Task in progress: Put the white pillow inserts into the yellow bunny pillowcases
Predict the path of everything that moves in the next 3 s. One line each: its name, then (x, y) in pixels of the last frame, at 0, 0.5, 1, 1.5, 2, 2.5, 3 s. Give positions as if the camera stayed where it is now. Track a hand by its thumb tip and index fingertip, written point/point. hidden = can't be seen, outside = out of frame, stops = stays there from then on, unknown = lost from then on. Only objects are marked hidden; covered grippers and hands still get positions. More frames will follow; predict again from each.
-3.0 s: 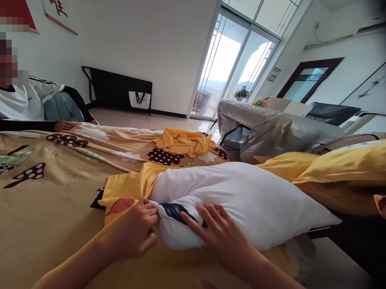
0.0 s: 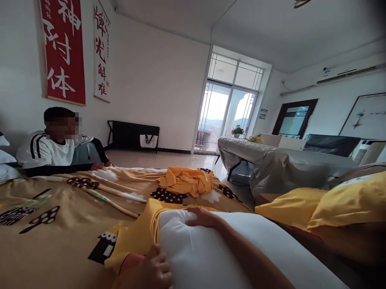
white pillow insert: (238, 249) (248, 248) (251, 244) (251, 235) (254, 237) (255, 235) (257, 233)
yellow bunny pillowcase: (134, 245) (137, 257) (147, 242) (151, 233) (156, 236) (169, 238) (171, 234)
left hand: (173, 279)/(166, 280) (158, 210)/(163, 208) (204, 215)/(205, 212) (206, 206)/(207, 211) (209, 227)/(212, 225) (160, 206)/(158, 207) (170, 195)/(167, 196)
right hand: (186, 225)/(184, 210) (188, 240)/(184, 219) (191, 228)/(187, 221) (208, 234)/(202, 216) (197, 225)/(197, 226) unknown

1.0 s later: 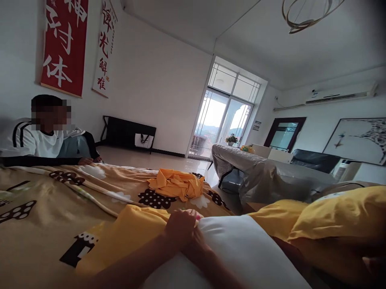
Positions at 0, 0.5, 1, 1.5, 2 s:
white pillow insert: (232, 253) (234, 243) (235, 245) (237, 243) (238, 241)
yellow bunny pillowcase: (127, 245) (132, 235) (137, 239) (151, 242) (154, 238)
left hand: (189, 220)/(190, 217) (192, 211)/(192, 216) (192, 233)/(196, 231) (146, 208)/(143, 209) (157, 197)/(155, 198)
right hand: (174, 233)/(171, 225) (191, 240)/(188, 221) (181, 230)/(181, 231) unknown

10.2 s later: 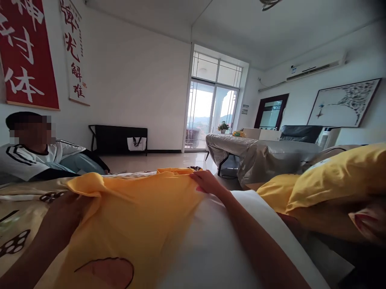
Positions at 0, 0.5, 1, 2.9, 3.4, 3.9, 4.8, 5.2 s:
white pillow insert: (232, 245) (200, 236) (201, 263) (215, 254) (197, 263) (205, 272) (196, 265) (194, 270)
yellow bunny pillowcase: (130, 229) (111, 236) (82, 285) (101, 275) (86, 285) outside hidden hidden
right hand: (191, 174)/(200, 183) (198, 260)/(184, 243) outside/(175, 276) (161, 259)/(160, 254) outside/(145, 274) (164, 271)/(151, 260) outside/(131, 279) outside

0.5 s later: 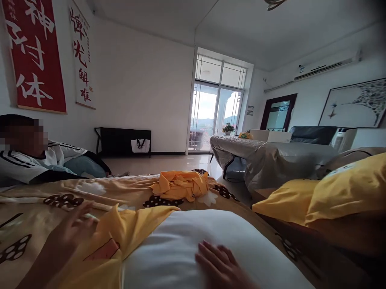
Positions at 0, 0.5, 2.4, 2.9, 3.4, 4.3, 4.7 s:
white pillow insert: (208, 250) (210, 285) (227, 274) (206, 283) outside (204, 286) outside
yellow bunny pillowcase: (112, 245) outside outside outside outside hidden hidden
left hand: (93, 209)/(93, 201) outside outside unknown
right hand: (206, 279)/(191, 258) outside (165, 276)/(163, 269) outside outside/(153, 275) outside outside

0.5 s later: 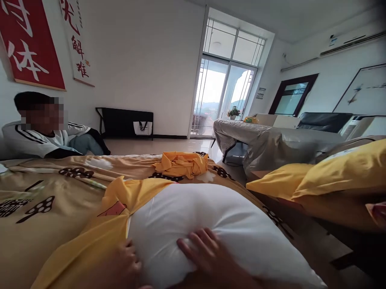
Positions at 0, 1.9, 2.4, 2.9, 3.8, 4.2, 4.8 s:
white pillow insert: (202, 234) (216, 228) (198, 234) (206, 241) (197, 236) (195, 239) (197, 242)
yellow bunny pillowcase: (100, 241) (114, 235) (102, 241) (92, 246) hidden hidden (71, 250)
left hand: (148, 287)/(139, 281) (179, 252)/(180, 253) unknown
right hand: (189, 254)/(178, 242) (166, 227)/(165, 223) (156, 257)/(151, 238) (169, 237)/(157, 228) (144, 261)/(140, 240) (157, 265)/(146, 255) (152, 262)/(139, 247)

